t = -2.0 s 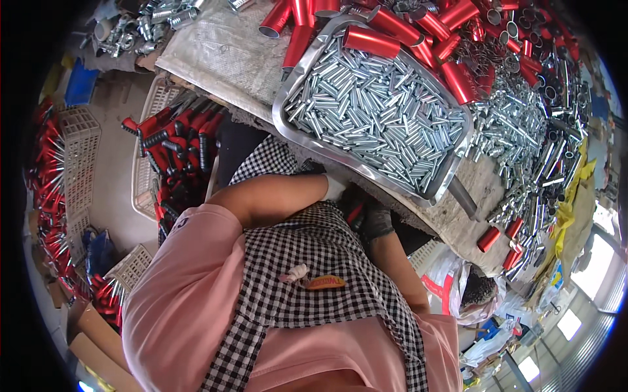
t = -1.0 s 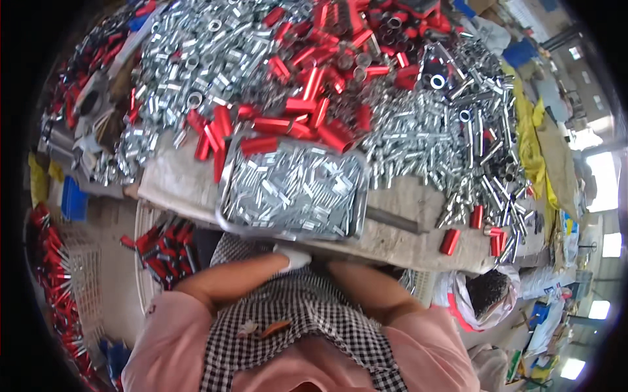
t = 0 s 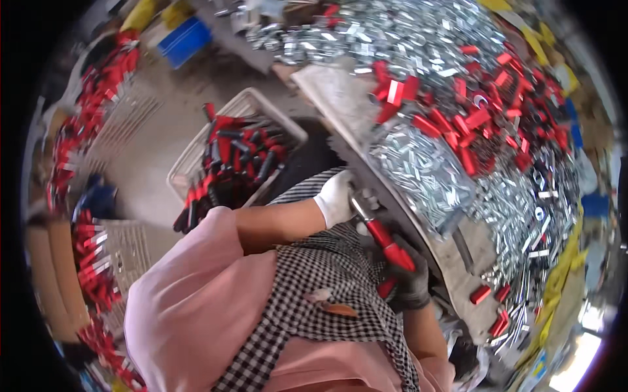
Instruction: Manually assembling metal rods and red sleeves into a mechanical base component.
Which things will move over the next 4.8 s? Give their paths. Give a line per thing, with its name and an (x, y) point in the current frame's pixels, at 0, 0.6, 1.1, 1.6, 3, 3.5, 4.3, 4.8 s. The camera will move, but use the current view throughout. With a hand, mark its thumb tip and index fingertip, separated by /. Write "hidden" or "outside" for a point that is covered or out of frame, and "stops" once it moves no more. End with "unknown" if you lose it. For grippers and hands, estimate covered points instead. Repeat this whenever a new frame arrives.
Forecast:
red-handled metal tool assembly: (383, 238) (283, 183) hidden hidden hidden hidden hidden hidden
steel rod assembly: hidden hidden hidden hidden (466, 244) (405, 232) (442, 232) (467, 251)
left hand: (350, 172)/(362, 178) (256, 137)/(261, 142) (204, 181)/(204, 181) (255, 125)/(262, 110) (449, 63)/(446, 56) (406, 245)/(418, 231) (476, 199)/(455, 181) (464, 115)/(467, 104)
right hand: (391, 267)/(385, 245) (320, 188)/(298, 193) (343, 211)/(337, 216) (426, 230)/(419, 216) (470, 242)/(455, 247) (402, 243)/(420, 202) (428, 265)/(443, 243) (463, 275)/(458, 259)

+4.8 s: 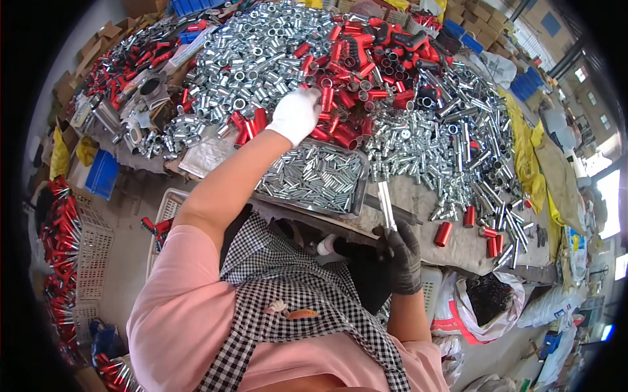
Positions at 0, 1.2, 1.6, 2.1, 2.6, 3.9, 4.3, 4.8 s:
steel rod assembly: (387, 210) (360, 224) (376, 200) (370, 204) (372, 201) hidden hidden hidden
shiny steel tube: hidden hidden hidden hidden (350, 153) (341, 228) (328, 242) (324, 246)
left hand: (319, 107)/(317, 96) (346, 227)/(359, 214) (440, 157)/(444, 136) (459, 162)/(459, 159) (346, 126)/(342, 126) (326, 170)/(331, 167) (325, 214)/(325, 221) (311, 233)/(308, 232)
right hand: (396, 232)/(385, 222) (357, 233)/(357, 210) (373, 209)/(375, 200) (364, 211)/(371, 200) (370, 216)/(376, 203) (340, 248)/(346, 233) (322, 258)/(329, 229) (320, 258)/(332, 235)

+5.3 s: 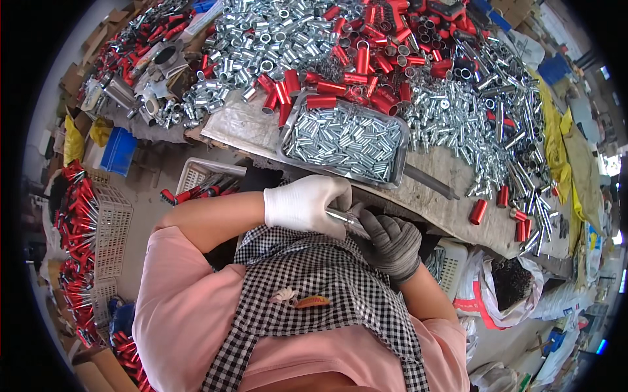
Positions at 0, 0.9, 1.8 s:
shiny steel tube: (345, 220) (386, 238) (374, 200)
red cylindrical sleeve: (478, 212) hidden (349, 146)
left hand: (340, 233)/(340, 207) (484, 212)/(477, 194) (347, 130)/(347, 133)
right hand: (358, 232)/(366, 211) (384, 259)/(392, 233) (384, 240)/(366, 216)

